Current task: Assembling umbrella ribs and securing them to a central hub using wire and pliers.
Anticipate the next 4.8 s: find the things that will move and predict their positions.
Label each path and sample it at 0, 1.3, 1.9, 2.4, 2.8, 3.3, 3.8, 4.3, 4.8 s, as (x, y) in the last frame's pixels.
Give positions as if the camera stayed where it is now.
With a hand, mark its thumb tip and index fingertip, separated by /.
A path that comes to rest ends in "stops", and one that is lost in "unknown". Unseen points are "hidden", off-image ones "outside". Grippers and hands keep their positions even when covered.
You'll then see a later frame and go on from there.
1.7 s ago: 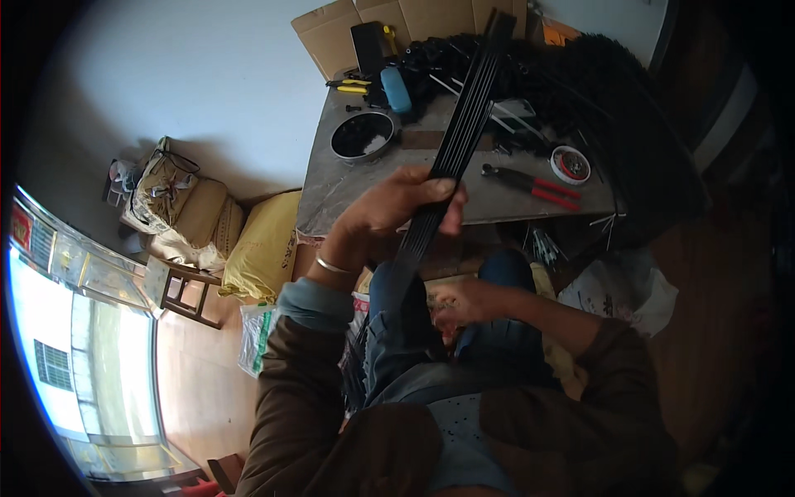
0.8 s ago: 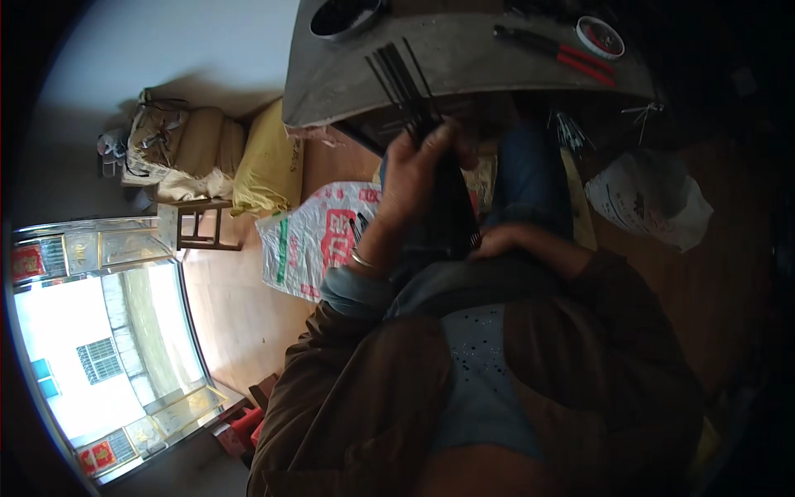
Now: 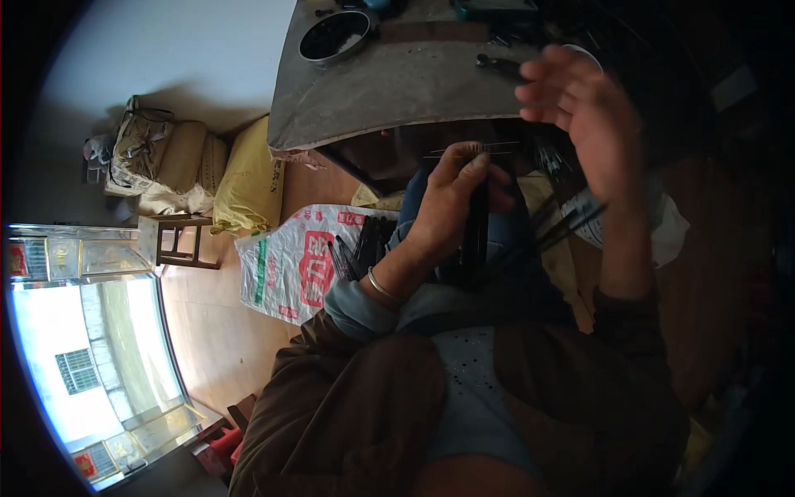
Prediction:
bundle of black umbrella ribs: (476, 217) (476, 196) (487, 179) (487, 188) (487, 193) (458, 217) stops
black plastic umbrella hub: hidden hidden hidden hidden (432, 21) (370, 135) (412, 108) (404, 120) (404, 127)
left hand: (479, 158)/(489, 156) (434, 9)/(429, 11) outside outside (456, 25)/(458, 30) (379, 123)/(384, 115) (438, 106)/(438, 99) (423, 118)/(432, 114) (427, 123)/(429, 120)
right hand: (589, 102)/(540, 63) (465, 176)/(448, 174) (478, 168)/(464, 165) (479, 171)/(464, 170) (482, 159)/(470, 159) (454, 171)/(439, 171) stops

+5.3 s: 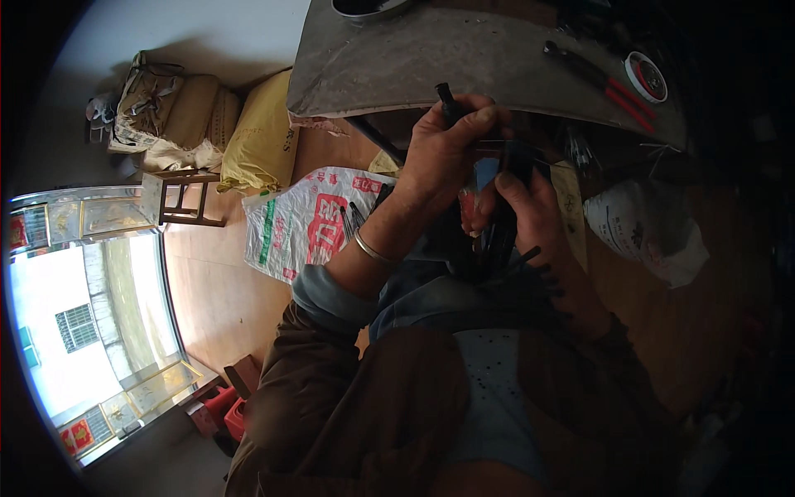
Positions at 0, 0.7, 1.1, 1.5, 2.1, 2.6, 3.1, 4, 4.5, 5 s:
black plastic umbrella hub: (452, 109) (452, 107) (449, 109) (452, 108) (434, 111) (448, 137) (445, 138) (458, 146) (459, 150) (460, 154)
left hand: (488, 112)/(491, 106) (487, 112)/(489, 104) (485, 113)/(487, 103) (487, 115)/(489, 108) (472, 114)/(479, 110) (482, 156)/(477, 139) (475, 156)/(475, 138) (481, 161)/(484, 147) (485, 163)/(485, 148) (485, 172)/(491, 157)
right hand: (503, 172)/(487, 173) (504, 168)/(489, 172) (503, 167)/(489, 169) (503, 167)/(488, 167) (487, 174)/(482, 170) (486, 179)/(482, 171) (485, 185)/(485, 174) (486, 187)/(478, 189) (490, 184)/(481, 191) (492, 192)/(481, 198)

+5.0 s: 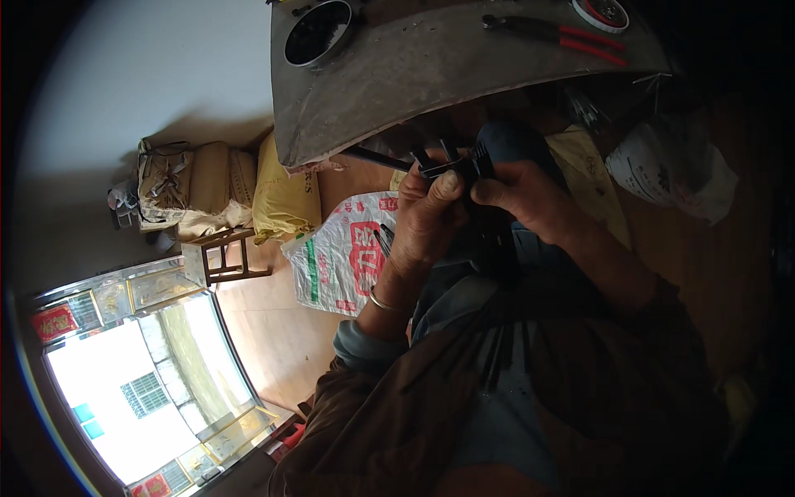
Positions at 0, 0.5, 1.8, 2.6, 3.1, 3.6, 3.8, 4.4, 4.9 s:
black plastic umbrella hub: (425, 163) (434, 154) (440, 101) (439, 105) (441, 107) (441, 113) (443, 115) (440, 116) (439, 125)
left hand: (452, 172)/(457, 155) (446, 152)/(463, 145) (437, 99)/(459, 88) (461, 92)/(464, 90) (464, 101)/(477, 100) (440, 87)/(469, 127) (440, 83)/(470, 126) (440, 82)/(468, 126) (421, 78)/(459, 124)
right hand: (470, 187)/(466, 195) (463, 182)/(463, 142) (458, 174)/(457, 169) stops

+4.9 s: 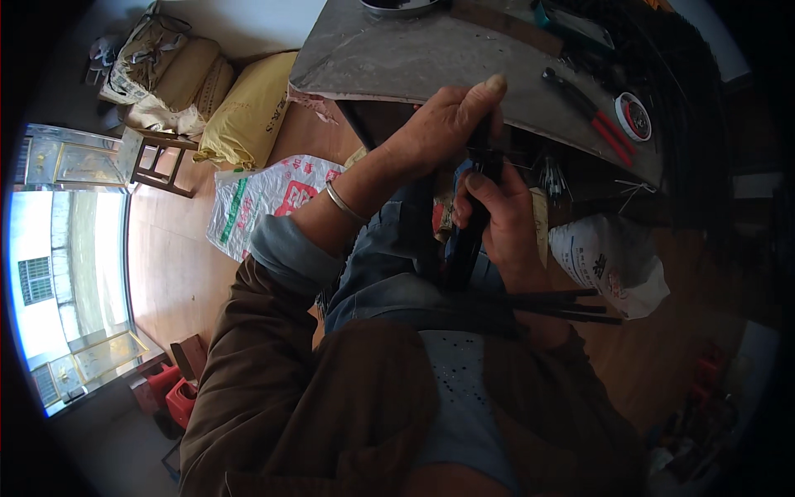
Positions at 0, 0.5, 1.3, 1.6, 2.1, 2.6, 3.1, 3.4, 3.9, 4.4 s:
bundle of black umbrella ribs: (471, 227) (480, 222) (479, 223) (483, 227) (487, 233) (491, 229) (478, 194) (466, 191) (465, 190) (458, 189)
black plastic umbrella hub: (482, 127) (486, 122) (490, 125) (495, 128) (508, 145) (503, 132) (512, 106) (499, 96) (503, 111) (486, 105)
left hand: (499, 82)/(493, 136) (488, 174)/(487, 146) (483, 170)/(487, 150) (488, 171)/(491, 151) (500, 188)/(504, 167) (490, 175)/(505, 135) (496, 133)/(484, 103) (489, 132)/(485, 116) (494, 151)/(494, 126) (486, 141)/(486, 127)
right hand: (476, 176)/(470, 171) (476, 179)/(471, 176) (470, 194)/(474, 190) (473, 196)/(478, 190) (491, 201)/(476, 196) (497, 184)/(479, 170) (491, 141)/(490, 122) (481, 140)/(494, 118) (487, 163)/(484, 169) (473, 158)/(472, 171)

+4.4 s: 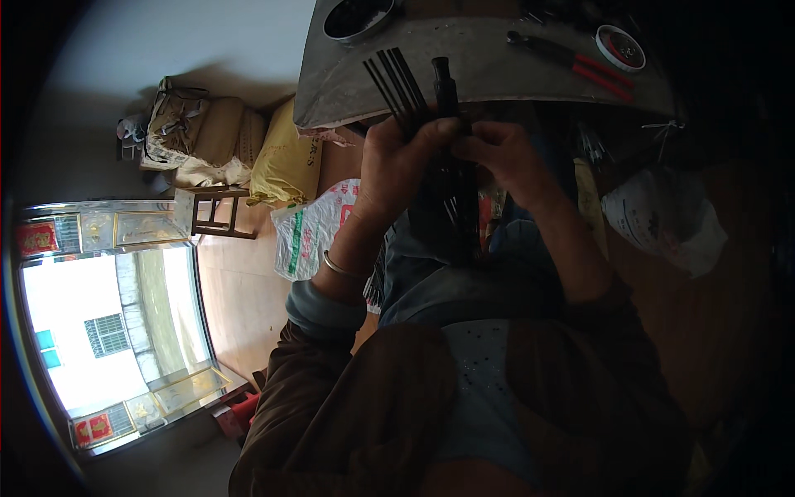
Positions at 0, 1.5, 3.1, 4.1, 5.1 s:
bundle of black umbrella ribs: (445, 176) (448, 184) (453, 161) (440, 162) (432, 161)
black plastic umbrella hub: (445, 92) (449, 104) (450, 88) (439, 100) (429, 87)
red-handled pliers: (571, 61) (571, 61) (571, 61) (560, 56) (524, 147)
left hand: (449, 125)/(452, 112) (454, 133)/(463, 127) (446, 112)/(469, 116) (432, 120)/(462, 127) (430, 105)/(450, 123)
right hand: (451, 144)/(461, 157) (461, 152)/(466, 153) (480, 131)/(478, 128) (561, 69)/(574, 62) (534, 150)/(527, 127)

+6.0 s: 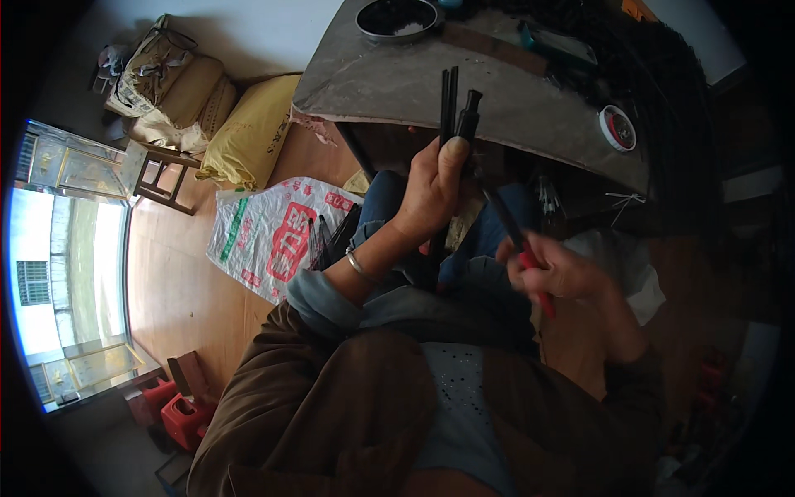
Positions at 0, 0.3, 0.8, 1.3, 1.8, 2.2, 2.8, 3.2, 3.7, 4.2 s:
bundle of black umbrella ribs: (445, 186) (452, 189) (459, 187) (454, 186) (459, 184) (461, 186) (456, 188) (458, 187) stops
black plastic umbrella hub: (468, 122) (480, 128) (490, 127) (488, 128) (492, 127) (499, 131) (483, 121) stops
red-handled pliers: (518, 244) (529, 255) (517, 256) (516, 247) (537, 238) (544, 230) (533, 219) (557, 208) (557, 209) (557, 202)
left hand: (461, 136)/(471, 163) (475, 143)/(482, 169) (472, 137)/(485, 173) (469, 135)/(489, 173) (472, 133)/(493, 169) (477, 134)/(493, 185) (481, 135)/(489, 161) (485, 141)/(487, 164) (487, 141)/(490, 159) (482, 141)/(482, 166)
right hand: (522, 265)/(511, 252) (551, 270)/(529, 278) (530, 268)/(494, 277) (511, 268)/(502, 276) (534, 258)/(528, 265) (544, 262)/(540, 260) (540, 247)/(543, 228) (573, 219)/(584, 190) (567, 225)/(576, 199) (569, 214)/(575, 195)

